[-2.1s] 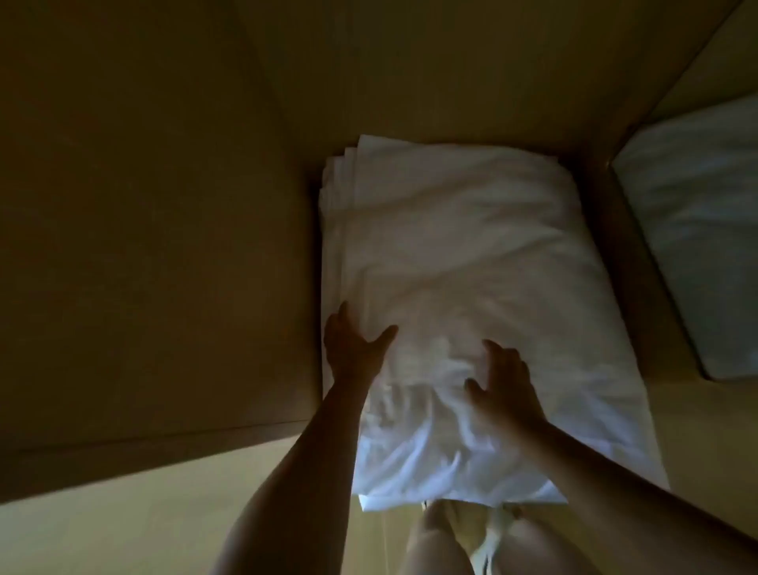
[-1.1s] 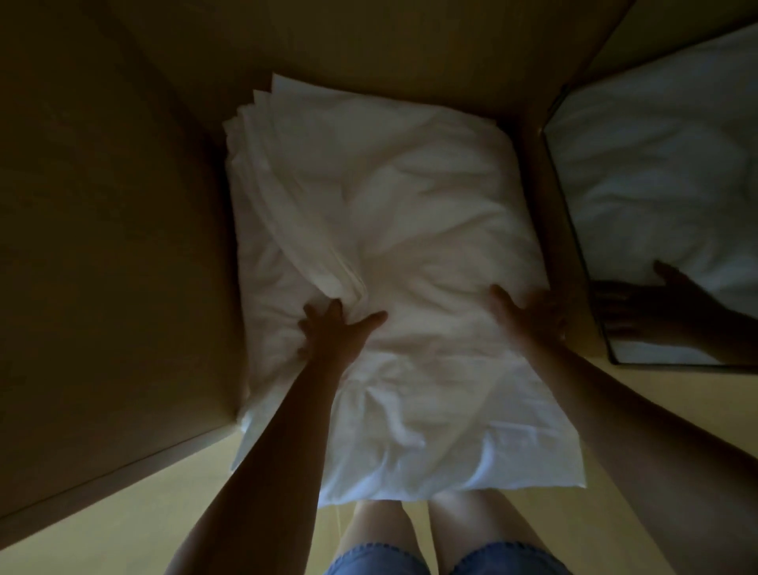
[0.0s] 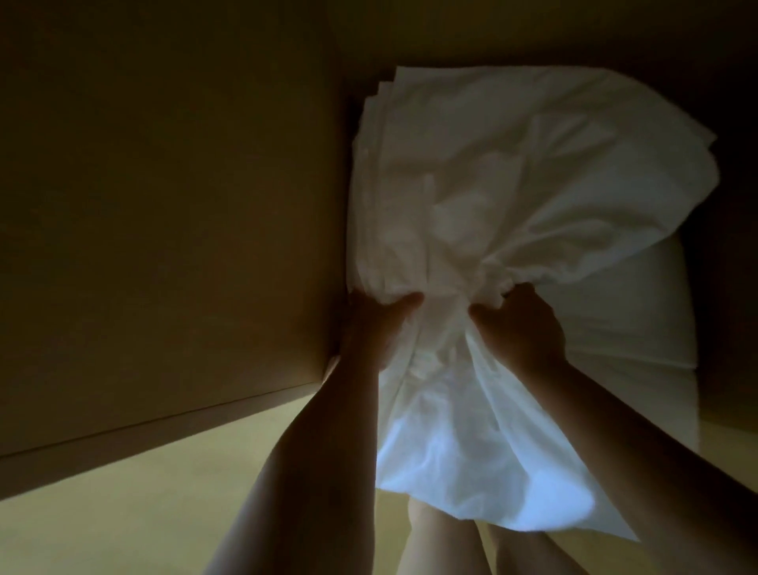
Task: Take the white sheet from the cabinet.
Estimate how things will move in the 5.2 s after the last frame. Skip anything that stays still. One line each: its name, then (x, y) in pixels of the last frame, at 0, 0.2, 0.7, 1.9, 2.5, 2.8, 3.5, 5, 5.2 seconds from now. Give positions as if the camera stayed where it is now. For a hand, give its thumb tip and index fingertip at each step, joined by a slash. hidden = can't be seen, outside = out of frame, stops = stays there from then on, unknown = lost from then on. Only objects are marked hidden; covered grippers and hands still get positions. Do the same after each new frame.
white sheet: (486, 279) (477, 283) (493, 289) outside outside outside outside outside outside
left hand: (424, 289)/(355, 290) (432, 301)/(404, 304) (477, 306)/(407, 296) outside outside outside outside outside outside
right hand: (477, 300)/(504, 294) (465, 303)/(494, 297) (499, 296)/(548, 285) outside outside outside outside outside outside

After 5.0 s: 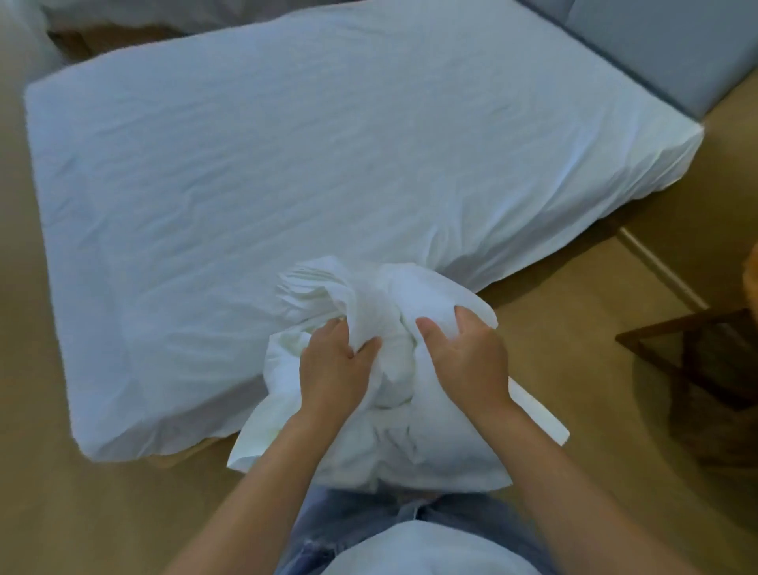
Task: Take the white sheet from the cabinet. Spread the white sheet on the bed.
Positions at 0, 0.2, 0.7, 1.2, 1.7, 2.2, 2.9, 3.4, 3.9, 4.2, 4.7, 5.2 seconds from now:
white sheet: (397, 379) (418, 244) (410, 136) (402, 160) (361, 144) (336, 186) (369, 167) (488, 134) (493, 147) (480, 150) (470, 143) (465, 147)
left hand: (375, 332)/(364, 324) (395, 206)/(379, 200) (400, 143)/(357, 139) (357, 209)/(338, 222) (332, 184)/(322, 183) (319, 231)/(313, 244) (413, 150)/(406, 145) (561, 106)/(547, 101) (486, 121)/(478, 125) (463, 114)/(449, 107) (462, 124)/(446, 122) (442, 143)/(434, 136)
right hand: (419, 313)/(450, 343) (439, 174)/(457, 187) (453, 100)/(467, 69) (383, 206)/(379, 188) (354, 174)/(351, 168) (337, 231)/(324, 233) (391, 139)/(390, 144) (544, 95)/(542, 97) (502, 109)/(497, 104) (467, 115)/(458, 105) (472, 114)/(474, 116) (452, 123)/(452, 124)

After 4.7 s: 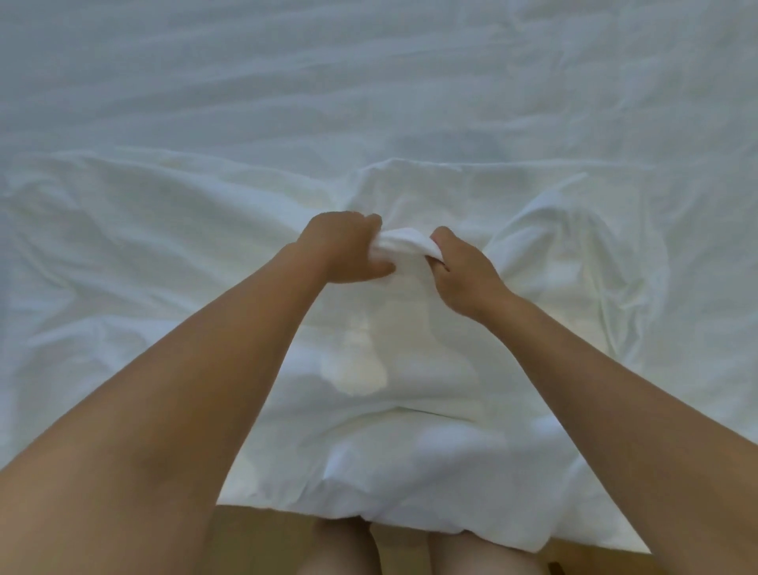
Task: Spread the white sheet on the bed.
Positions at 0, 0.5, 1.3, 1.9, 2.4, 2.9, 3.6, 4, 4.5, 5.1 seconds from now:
white sheet: (361, 332) (332, 345) (219, 320) (161, 314) (179, 329) (216, 324) (231, 322) (275, 332) (312, 355) (367, 349)
left hand: (391, 264)/(370, 234) (288, 314)/(278, 291) (100, 222)/(58, 194) (121, 264)/(127, 230) (138, 319)/(135, 219) (192, 356)/(210, 319) (246, 422)/(283, 386) (342, 479)/(352, 390) (412, 402)/(417, 336) (376, 266)/(363, 249)
right hand: (430, 249)/(433, 255) (363, 256)/(371, 254) (189, 255)/(189, 260) (118, 249)/(133, 175) (142, 272)/(134, 280) (167, 384)/(234, 350) (249, 462)/(274, 447) (390, 404)/(419, 381) (433, 481)/(459, 471) (439, 265)/(466, 220)

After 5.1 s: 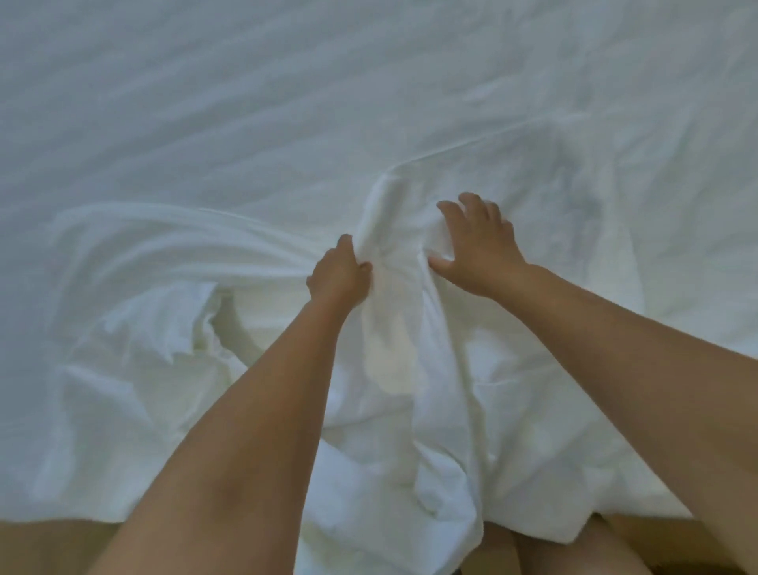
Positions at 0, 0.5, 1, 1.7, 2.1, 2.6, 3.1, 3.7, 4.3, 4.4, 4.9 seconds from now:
white sheet: (367, 344) (361, 351) (376, 347) (335, 356) (310, 225) outside outside outside (388, 23) (393, 25) (434, 164)
left hand: (364, 261)/(350, 247) (337, 217)/(340, 201) (349, 245)/(332, 265) (243, 260)/(226, 244) (184, 79)/(159, 55) outside outside outside (361, 88)/(305, 110) (378, 71)/(319, 114) (390, 273)/(390, 257)
right hand: (422, 249)/(443, 199) (357, 237)/(356, 227) (385, 248)/(377, 240) (386, 325)/(363, 295) (364, 56)/(367, 62) outside outside outside (557, 137)/(563, 126) (557, 135)/(560, 124) (605, 292)/(590, 294)

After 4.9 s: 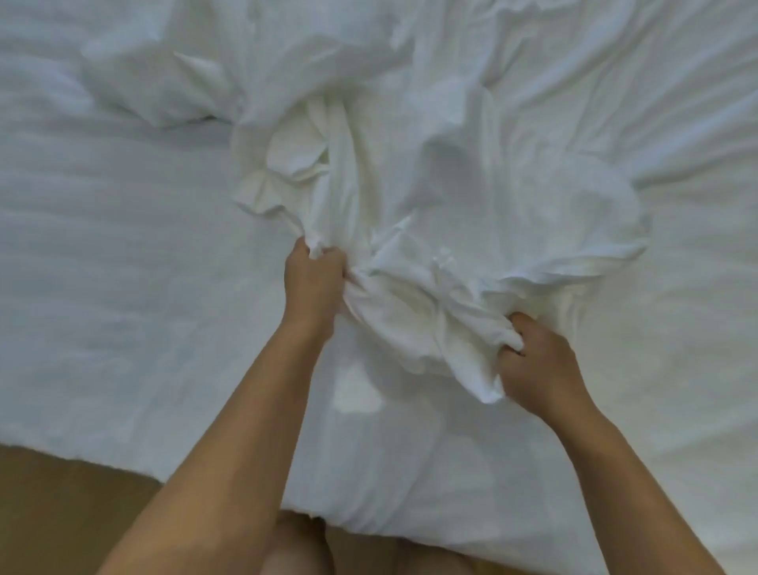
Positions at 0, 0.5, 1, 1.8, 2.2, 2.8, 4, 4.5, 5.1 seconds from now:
white sheet: (403, 178) (407, 211) (363, 241) (280, 315) (327, 317) (354, 335) (454, 324) (343, 276) (223, 238)
left hand: (331, 263)/(337, 247) (335, 297)/(253, 246) (264, 365)/(258, 382) (245, 437)/(249, 459) (356, 458)/(368, 468) (423, 485)/(434, 491) (381, 433)/(419, 442) (330, 349)/(353, 359) (49, 302)/(46, 327)
right hand: (508, 343)/(497, 342) (482, 395)/(545, 365) (477, 391)/(532, 375) (476, 448)/(467, 448) (495, 571)/(490, 570) (582, 531)/(603, 540) (568, 455)/(535, 413) (306, 393)/(313, 320) (102, 286)/(132, 286)

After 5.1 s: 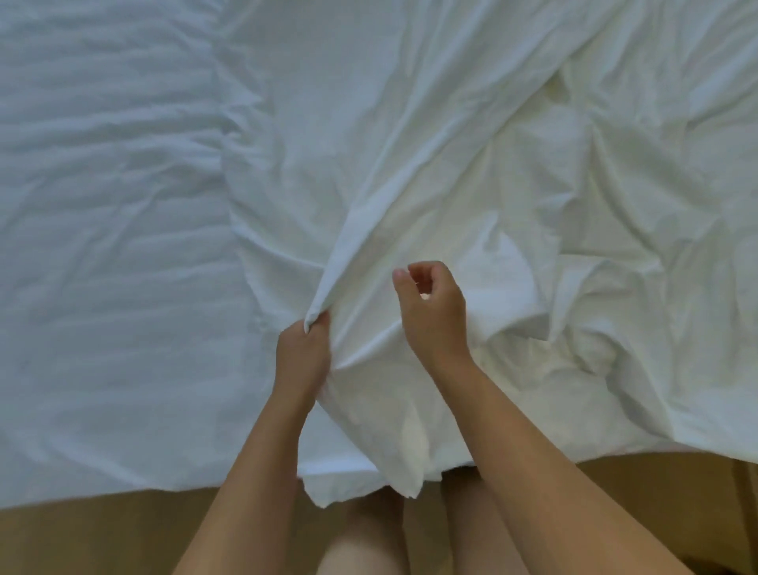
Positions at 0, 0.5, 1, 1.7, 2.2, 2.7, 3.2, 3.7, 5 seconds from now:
white sheet: (474, 213) (340, 204) outside (72, 271) (179, 297) (245, 285) (361, 293) (435, 292) outside
left hand: (318, 308)/(330, 326) (127, 332)/(152, 370) outside (30, 423)/(38, 430) (139, 419)/(159, 419) (193, 432)/(212, 431) (298, 421)/(314, 427) (523, 422)/(494, 367) outside
right hand: (395, 271)/(404, 271) (217, 227)/(218, 201) outside (80, 423)/(111, 397) (235, 465)/(256, 466) (315, 446)/(348, 450) (442, 423)/(438, 422) (594, 368)/(573, 379) outside

